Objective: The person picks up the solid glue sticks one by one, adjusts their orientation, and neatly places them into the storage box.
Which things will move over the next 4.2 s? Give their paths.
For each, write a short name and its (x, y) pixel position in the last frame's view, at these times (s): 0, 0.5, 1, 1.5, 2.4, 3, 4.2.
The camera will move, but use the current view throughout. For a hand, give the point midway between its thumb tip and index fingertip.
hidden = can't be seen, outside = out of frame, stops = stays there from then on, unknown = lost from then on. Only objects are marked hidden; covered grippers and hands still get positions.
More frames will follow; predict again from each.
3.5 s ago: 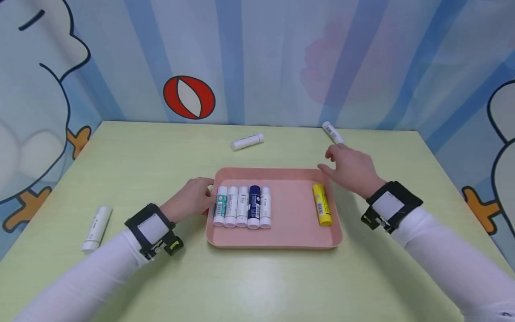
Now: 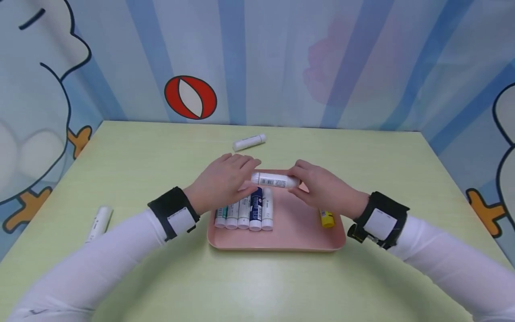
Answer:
white glue stick: hidden (273, 185) (272, 178) (272, 175) (280, 176) (307, 175) (312, 205)

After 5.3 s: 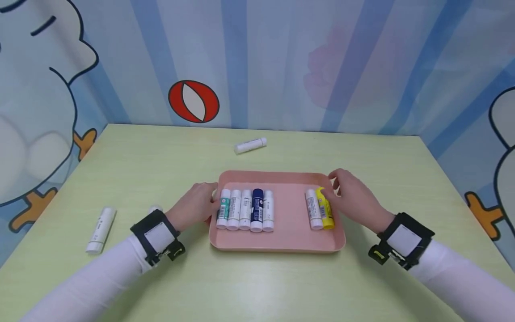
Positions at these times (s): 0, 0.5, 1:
left hand: (225, 199) (225, 194) (222, 187)
right hand: (319, 184) (322, 205) (321, 204)

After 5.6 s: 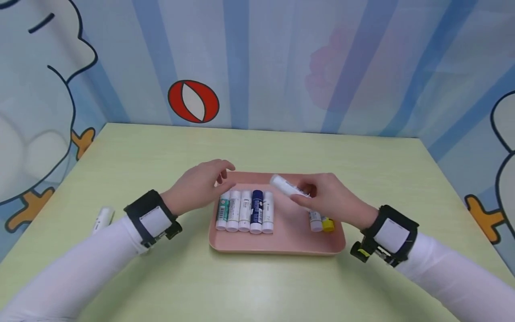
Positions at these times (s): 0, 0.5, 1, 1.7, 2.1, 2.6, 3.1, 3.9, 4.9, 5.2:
white glue stick: (290, 189) (304, 198) (300, 210) stops
white glue stick: hidden hidden hidden hidden hidden hidden hidden (147, 229) (166, 215) (214, 195)
left hand: (236, 178) (220, 192) (223, 197) (223, 197) (223, 197) (223, 198) (210, 182) (160, 208) (180, 201) (218, 183)
right hand: (290, 194) (302, 201) (298, 210) (298, 211) (321, 202) (326, 207) stops

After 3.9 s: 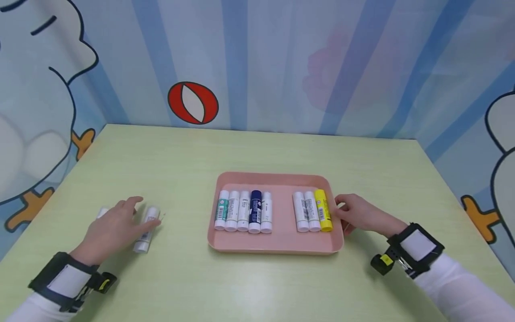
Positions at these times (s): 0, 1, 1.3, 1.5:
white glue stick: (146, 229) (165, 215) (213, 194) hidden
left hand: (159, 208) (179, 201) (217, 183) unknown

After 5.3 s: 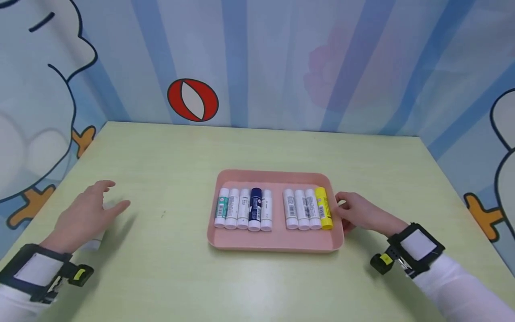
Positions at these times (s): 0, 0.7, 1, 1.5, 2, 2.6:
white glue stick: (97, 233) (101, 227) (99, 228) (113, 217) (152, 190) (214, 180)

